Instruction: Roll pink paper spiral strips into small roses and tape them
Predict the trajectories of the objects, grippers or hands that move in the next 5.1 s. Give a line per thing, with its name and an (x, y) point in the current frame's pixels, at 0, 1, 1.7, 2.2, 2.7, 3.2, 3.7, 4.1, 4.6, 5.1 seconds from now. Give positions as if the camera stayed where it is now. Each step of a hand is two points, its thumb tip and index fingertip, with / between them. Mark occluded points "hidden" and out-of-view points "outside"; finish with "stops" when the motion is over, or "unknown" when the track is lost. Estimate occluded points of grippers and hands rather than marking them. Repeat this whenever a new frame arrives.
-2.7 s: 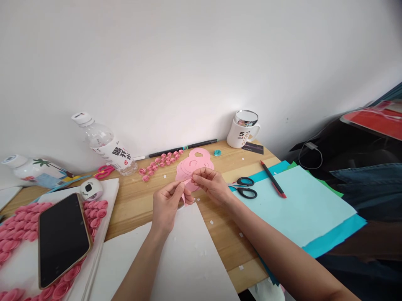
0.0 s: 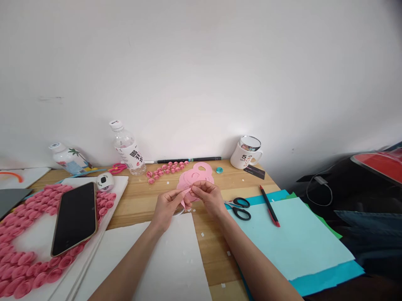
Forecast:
left hand: (188, 193)/(189, 201) (186, 192)/(188, 199) (186, 191)/(188, 195) (187, 192)/(189, 200) (187, 192)/(189, 197) (188, 193)/(191, 197) stops

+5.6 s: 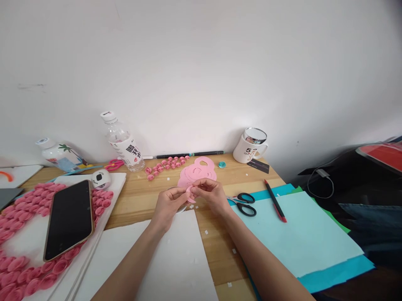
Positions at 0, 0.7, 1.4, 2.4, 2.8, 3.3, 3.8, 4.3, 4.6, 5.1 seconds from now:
left hand: (193, 193)/(194, 195) (192, 192)/(193, 192) (189, 191)/(188, 189) (191, 192)/(190, 189) (191, 192)/(188, 187) (188, 195)/(191, 192) (190, 195)/(190, 187) stops
right hand: (193, 189)/(194, 187) (192, 191)/(192, 188) (190, 194)/(191, 190) (190, 190)/(190, 188) (190, 191)/(188, 191) (193, 195)/(186, 193) (192, 192)/(192, 190) (190, 193)/(190, 189) (192, 190)/(193, 186) (190, 190)/(191, 190)

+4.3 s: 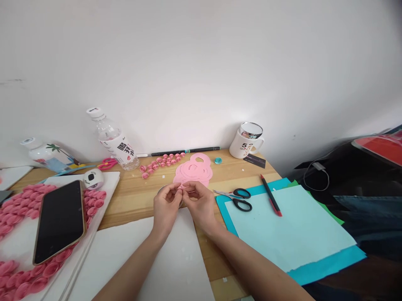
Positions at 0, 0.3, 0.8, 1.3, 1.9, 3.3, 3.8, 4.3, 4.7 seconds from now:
pink paper spiral strip rolled into a rose: (182, 189) (183, 188) (184, 188) (182, 189) (181, 188) (183, 190) (182, 190) (174, 184) (175, 188)
left hand: (183, 189)/(182, 185) (187, 189)/(185, 185) (184, 189)/(183, 186) (183, 191)/(184, 188) (182, 189)/(181, 187) (183, 192)/(186, 186) (181, 192)/(187, 189) (177, 186)/(179, 182) (173, 190)/(181, 186)
right hand: (184, 191)/(184, 187) (185, 188)/(187, 183) (184, 188)/(185, 188) (183, 190)/(183, 190) (182, 190)/(182, 192) (184, 191)/(183, 191) (184, 193)/(183, 193) (188, 197)/(184, 192) (187, 202)/(182, 197)

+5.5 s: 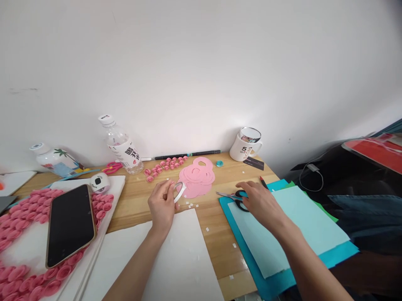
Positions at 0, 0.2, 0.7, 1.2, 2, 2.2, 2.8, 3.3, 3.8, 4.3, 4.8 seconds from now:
pink paper spiral strip rolled into a rose: (168, 188) (168, 186) (166, 186) (164, 186) (165, 186) (166, 185) (167, 185) (175, 189) (184, 193) (189, 192) (191, 196)
black-handled scissors: (237, 199) (238, 199) (225, 195) (192, 197) (192, 197) (192, 196) (204, 188) (233, 206) (236, 211) stops
thin roll of white tape: (178, 192) (177, 191) (176, 191) (174, 192) (174, 192) (174, 192) (176, 193) (184, 201) stops
left hand: (175, 184)/(175, 181) (173, 184)/(173, 180) (171, 183)/(171, 180) (169, 183)/(168, 180) (170, 183)/(170, 180) (170, 184)/(170, 180) (172, 184)/(173, 180) (186, 194)/(190, 192) (186, 190)/(187, 186) (189, 192)/(189, 185) (192, 194)/(195, 191)
right hand: (247, 196)/(234, 189) (256, 203)/(240, 195) (230, 200)/(222, 183) (189, 209)/(189, 196) (187, 210)/(189, 195) (186, 209)/(190, 200) (207, 196)/(205, 189) (234, 202)/(226, 202) (221, 203)/(222, 206) (217, 198)/(218, 204) (199, 194)/(200, 199)

